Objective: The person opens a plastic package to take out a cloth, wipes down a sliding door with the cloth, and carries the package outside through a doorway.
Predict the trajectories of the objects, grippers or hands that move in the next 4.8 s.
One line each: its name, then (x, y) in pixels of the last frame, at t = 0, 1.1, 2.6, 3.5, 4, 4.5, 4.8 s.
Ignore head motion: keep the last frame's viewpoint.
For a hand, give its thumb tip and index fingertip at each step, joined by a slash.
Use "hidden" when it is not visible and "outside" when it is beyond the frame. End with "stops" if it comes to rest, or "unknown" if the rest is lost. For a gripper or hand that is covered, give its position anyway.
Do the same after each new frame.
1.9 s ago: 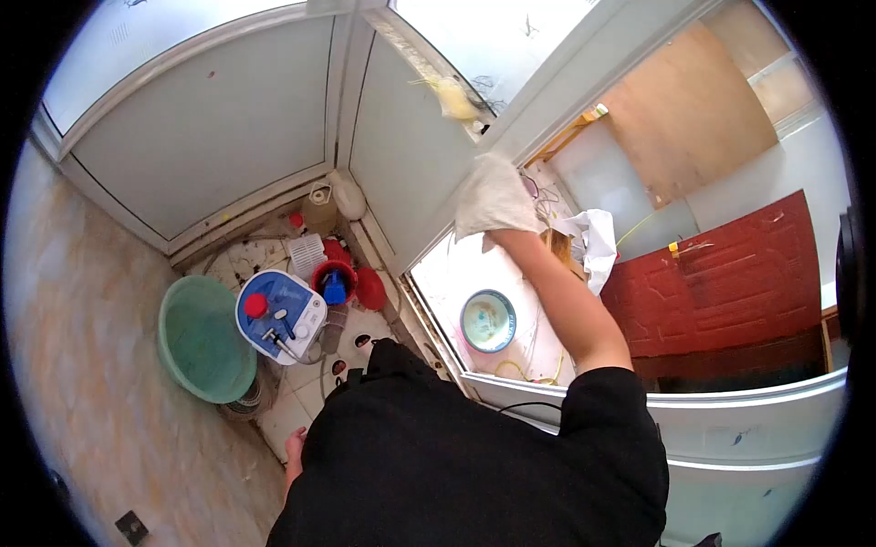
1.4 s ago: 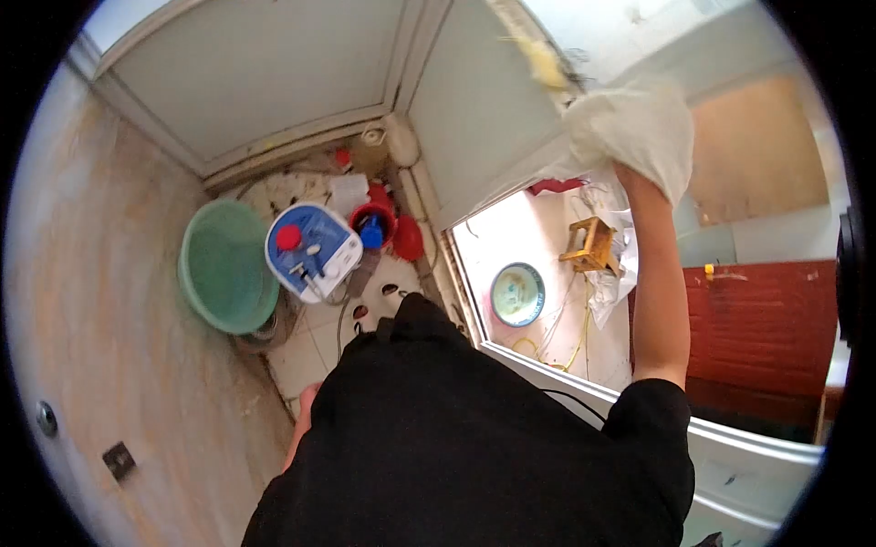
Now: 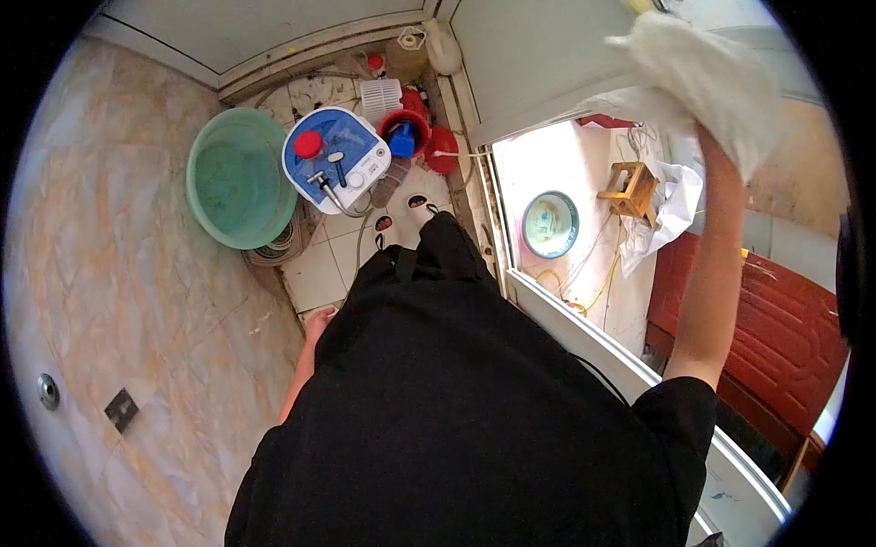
white cloth: (701, 82) (607, 253) (568, 216) (569, 218) (582, 324) (560, 355) (555, 368)
left hand: (326, 311)/(332, 306) (416, 223)/(426, 218) (508, 147)/(555, 149) (582, 173)/(584, 194) (610, 303)/(599, 320) (591, 337)/(586, 351) (582, 355)/(577, 367)
right hand: (696, 101)/(707, 88) (642, 255)/(632, 230) (619, 245)/(602, 227) (504, 367)/(496, 363) (372, 394)/(369, 390) (385, 384)/(378, 377) (379, 388)/(373, 380)

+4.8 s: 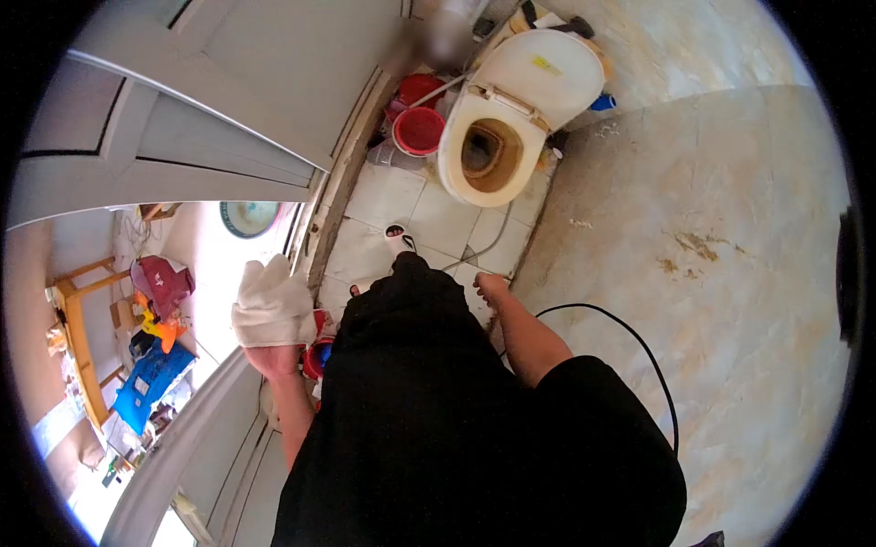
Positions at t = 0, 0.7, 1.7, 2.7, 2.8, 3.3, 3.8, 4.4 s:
white cloth: (272, 305) (264, 290) (258, 152) hidden hidden outside outside outside
left hand: (239, 318)/(247, 295) (250, 318)/(250, 291) (288, 362)/(284, 354) (343, 399)/(341, 393) (331, 404)/(331, 395) (343, 412)/(347, 404) (284, 423)/(285, 415) outside
right hand: (477, 279)/(476, 287) (284, 323)/(282, 320) (261, 134)/(249, 129) unknown

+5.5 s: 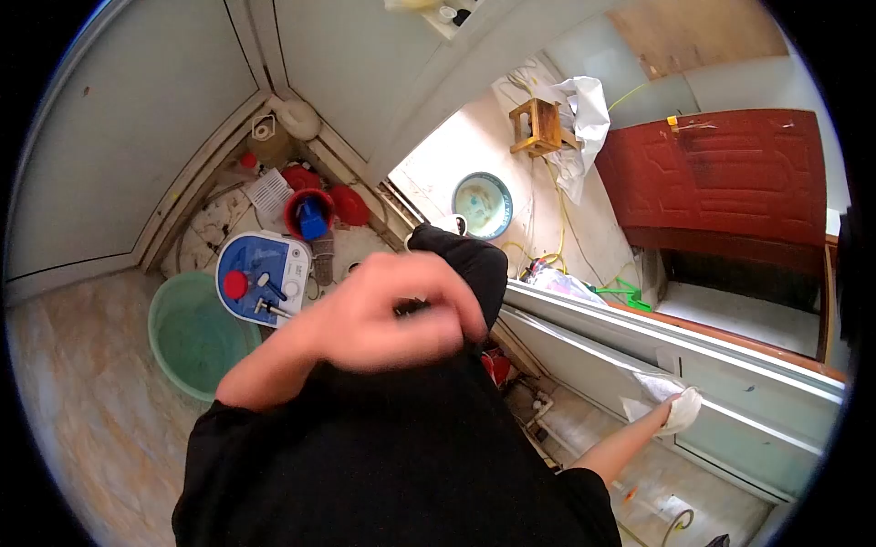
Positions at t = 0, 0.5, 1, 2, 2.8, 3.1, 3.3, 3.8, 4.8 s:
white cloth: (675, 408) (675, 407) (669, 407) (572, 85) (529, 98) (545, 92) (512, 114) (523, 101) (541, 71)
left hand: (457, 330)/(467, 320) (314, 337)/(306, 336) (291, 349)/(293, 356) (293, 343)/(296, 345) (294, 319)/(299, 320) (298, 322)/(303, 324) (299, 310)/(304, 311) (301, 310)/(304, 310) (314, 292)/(318, 293)
right hand: (691, 391)/(698, 394) (690, 392)/(696, 395) (695, 397)/(688, 396) (547, 40)/(546, 35) (493, 64)/(504, 68) (529, 36)/(525, 45) (490, 68)/(490, 76) (489, 66)/(490, 68) (526, 23)/(529, 45)

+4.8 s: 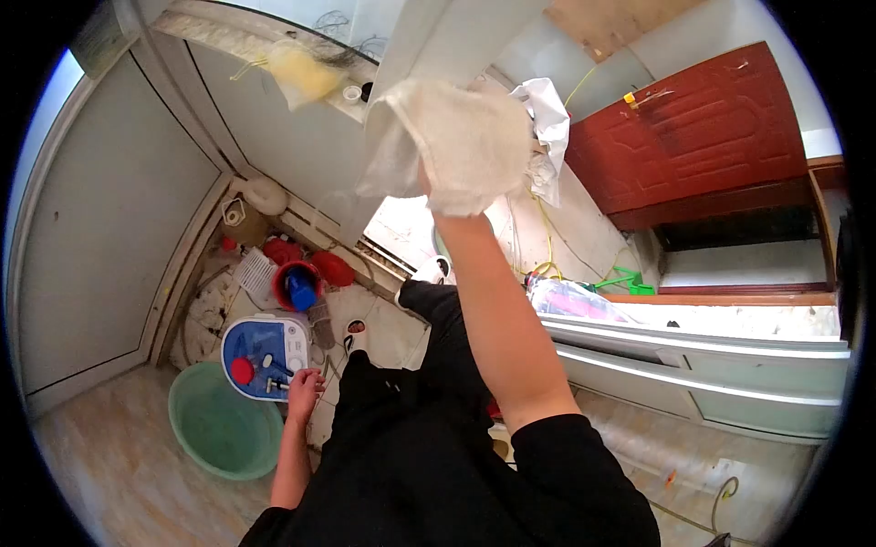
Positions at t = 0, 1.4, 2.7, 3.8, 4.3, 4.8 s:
white cloth: (454, 142) (572, 279) (507, 120) (516, 105) (528, 88) (543, 103)
sliding door with black handle: (684, 353) (684, 353) (684, 353) (663, 331) (639, 334) (632, 350)
left hand: (313, 373)/(317, 372) (561, 263)/(549, 249) (499, 99)/(498, 100) (509, 85)/(509, 84) (528, 77)/(525, 79) (540, 92)/(542, 93)
right hand: (424, 94)/(436, 114) (575, 323)/(572, 306) (671, 288)/(690, 321) (676, 319)/(688, 338) (673, 330)/(677, 353) (672, 351)/(672, 375)

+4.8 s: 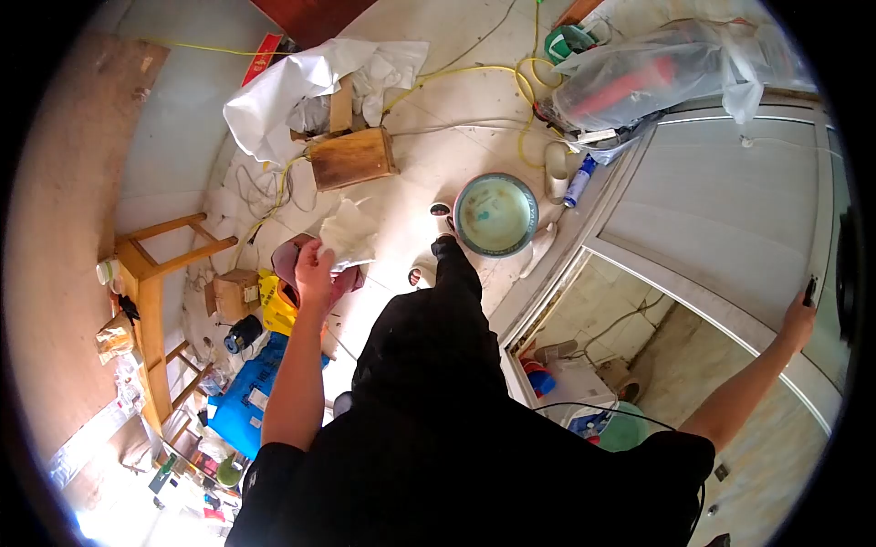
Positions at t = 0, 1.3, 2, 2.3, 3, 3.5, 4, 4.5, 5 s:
white cloth: (348, 234) (348, 330) (353, 360) (350, 384) (398, 297) (354, 301) (356, 340) (377, 351) (356, 394)
sliding door with black handle: (760, 226) (755, 286) (717, 359) (709, 386) (690, 412) (690, 404) (677, 426) (635, 463) (607, 474)
left hand: (328, 251)/(324, 237) (343, 345)/(338, 337) (348, 372)/(346, 366) (345, 387)/(343, 385) (383, 313)/(378, 304) (347, 311)/(343, 303) (350, 342)/(349, 338) (367, 365)/(361, 355) (351, 400)/(347, 395)
right hand: (802, 290)/(807, 303) (778, 346)/(783, 357) (714, 438)/(723, 445) (692, 460)/(703, 467) (659, 484)/(667, 487) (670, 477)/(672, 487) (670, 479)/(672, 487) (660, 483)/(669, 490) (644, 492)/(655, 500)

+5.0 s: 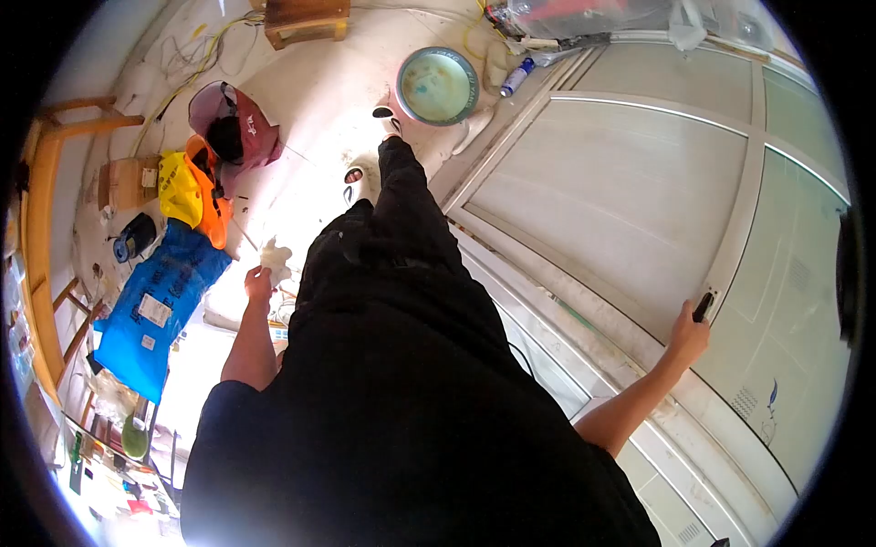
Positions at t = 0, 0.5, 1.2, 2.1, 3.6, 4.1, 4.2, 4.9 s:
white cloth: (275, 261) (279, 262) (266, 142) (425, 126) (423, 131) (341, 86) (325, 69) outside
blue plastic package: (159, 306) (159, 306) (159, 306) (159, 306) (111, 342) (67, 339) (76, 304) hidden
left hand: (269, 268)/(263, 266) (279, 263)/(273, 261) (316, 155)/(312, 156) (180, 370)/(180, 375) (83, 419)/(88, 426) unknown
right hand: (689, 302)/(694, 320) (685, 305)/(691, 322) (645, 100)/(641, 94) (427, 108)/(424, 119) (460, 114)/(446, 119) (358, 92)/(350, 98) (338, 78)/(330, 88) (471, 207)/(467, 212)

